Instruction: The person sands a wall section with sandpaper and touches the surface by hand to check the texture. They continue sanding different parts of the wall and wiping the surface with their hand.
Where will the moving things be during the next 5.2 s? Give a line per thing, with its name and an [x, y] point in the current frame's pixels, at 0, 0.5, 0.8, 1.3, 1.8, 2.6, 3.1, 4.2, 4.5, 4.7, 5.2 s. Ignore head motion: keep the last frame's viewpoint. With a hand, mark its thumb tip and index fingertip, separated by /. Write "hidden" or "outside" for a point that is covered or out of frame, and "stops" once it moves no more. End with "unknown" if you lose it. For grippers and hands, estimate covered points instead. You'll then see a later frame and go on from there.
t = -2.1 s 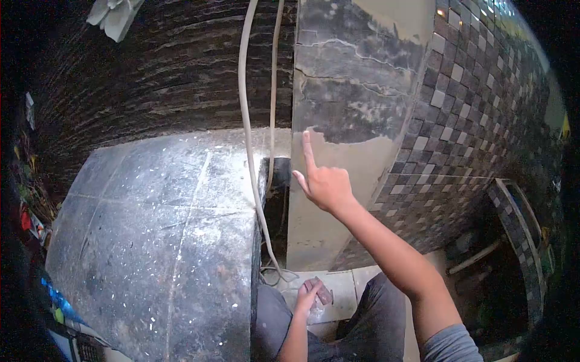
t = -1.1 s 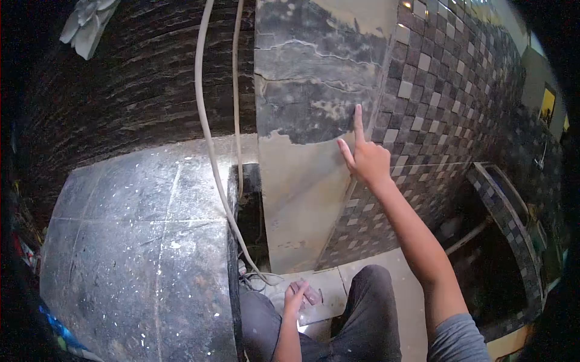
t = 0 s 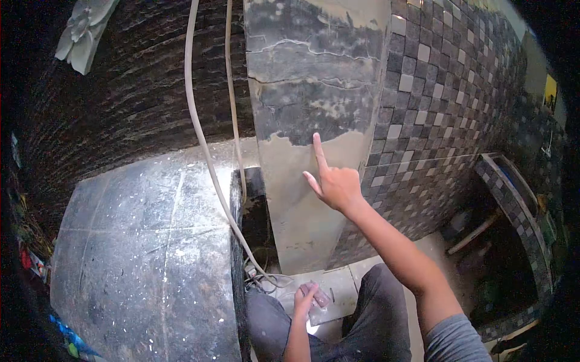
reddish-brown sandpaper sheet: [320, 297] [319, 297] [325, 291] [323, 279] [331, 254] [348, 188] [325, 150] [330, 157] [330, 158] [330, 162] [324, 148]
right hand: [308, 174]/[320, 136] [312, 205]/[318, 170] [316, 278]/[317, 280] [320, 275]/[321, 277] unknown

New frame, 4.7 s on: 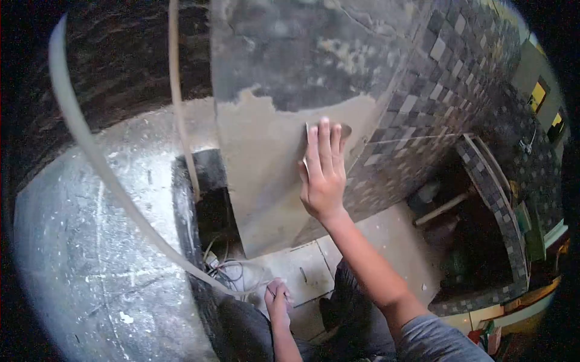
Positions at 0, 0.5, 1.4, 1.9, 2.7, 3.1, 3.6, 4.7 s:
reddish-brown sandpaper sheet: [327, 138] [319, 118] [313, 128] [318, 135] [319, 132] [319, 122] [312, 136] [308, 137]
right hand: [304, 154]/[313, 122] [292, 153]/[295, 123] [298, 160]/[298, 126] [287, 164]/[305, 124] [279, 165]/[304, 123] [281, 165]/[303, 119] [277, 165]/[301, 120] [274, 178]/[296, 132]

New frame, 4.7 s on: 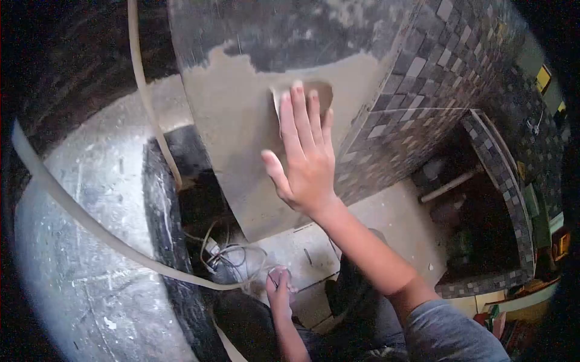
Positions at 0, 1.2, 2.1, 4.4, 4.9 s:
reddish-brown sandpaper sheet: [303, 101] [309, 90] [330, 94] hidden hidden
right hand: [264, 153]/[287, 95] [262, 139]/[292, 85] [284, 126]/[320, 72] unknown

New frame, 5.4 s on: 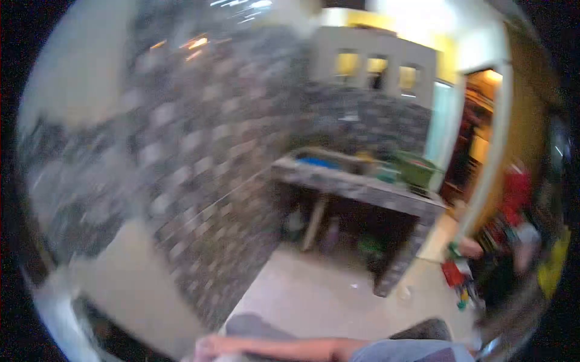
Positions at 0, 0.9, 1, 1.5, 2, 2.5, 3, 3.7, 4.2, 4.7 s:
small folded sandpaper piece: hidden outside outside [126, 275] [125, 273] [128, 278] [102, 279] [106, 268] [101, 267] [106, 257]
left hand: [205, 360]/[194, 357] [192, 361]/[184, 359] [182, 360]/[174, 358] [127, 280]/[108, 253] [128, 278]/[108, 251] [130, 277]/[109, 254] [107, 276]/[94, 268] [103, 273]/[103, 263] [99, 269]/[99, 263] [103, 262]/[103, 255]

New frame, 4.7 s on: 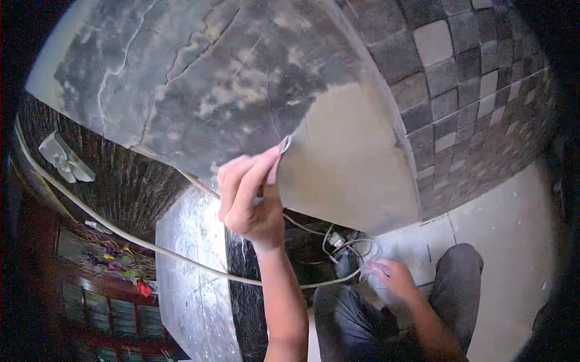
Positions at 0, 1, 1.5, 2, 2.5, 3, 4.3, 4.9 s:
reddish-brown sandpaper sheet: [377, 270] [380, 267] [374, 273] [375, 270] hidden hidden [382, 271] [385, 287]
small folded sandpaper piece: [280, 156] [282, 155] [294, 145] [274, 170] [269, 168] [324, 188] [360, 277] [375, 284]
left hand: [274, 164]/[269, 157] [276, 161]/[274, 151] [285, 152]/[284, 137] [271, 183]/[268, 171] [277, 167]/[272, 157] [319, 200]/[317, 188] [373, 274]/[368, 268] [368, 275]/[375, 270]
right hand: [373, 271]/[373, 267] [375, 266]/[375, 261] [373, 273]/[372, 268] [373, 270]/[372, 265] [364, 274]/[365, 270] [371, 272]/[372, 266] [380, 271]/[382, 263] [370, 273]/[357, 252]

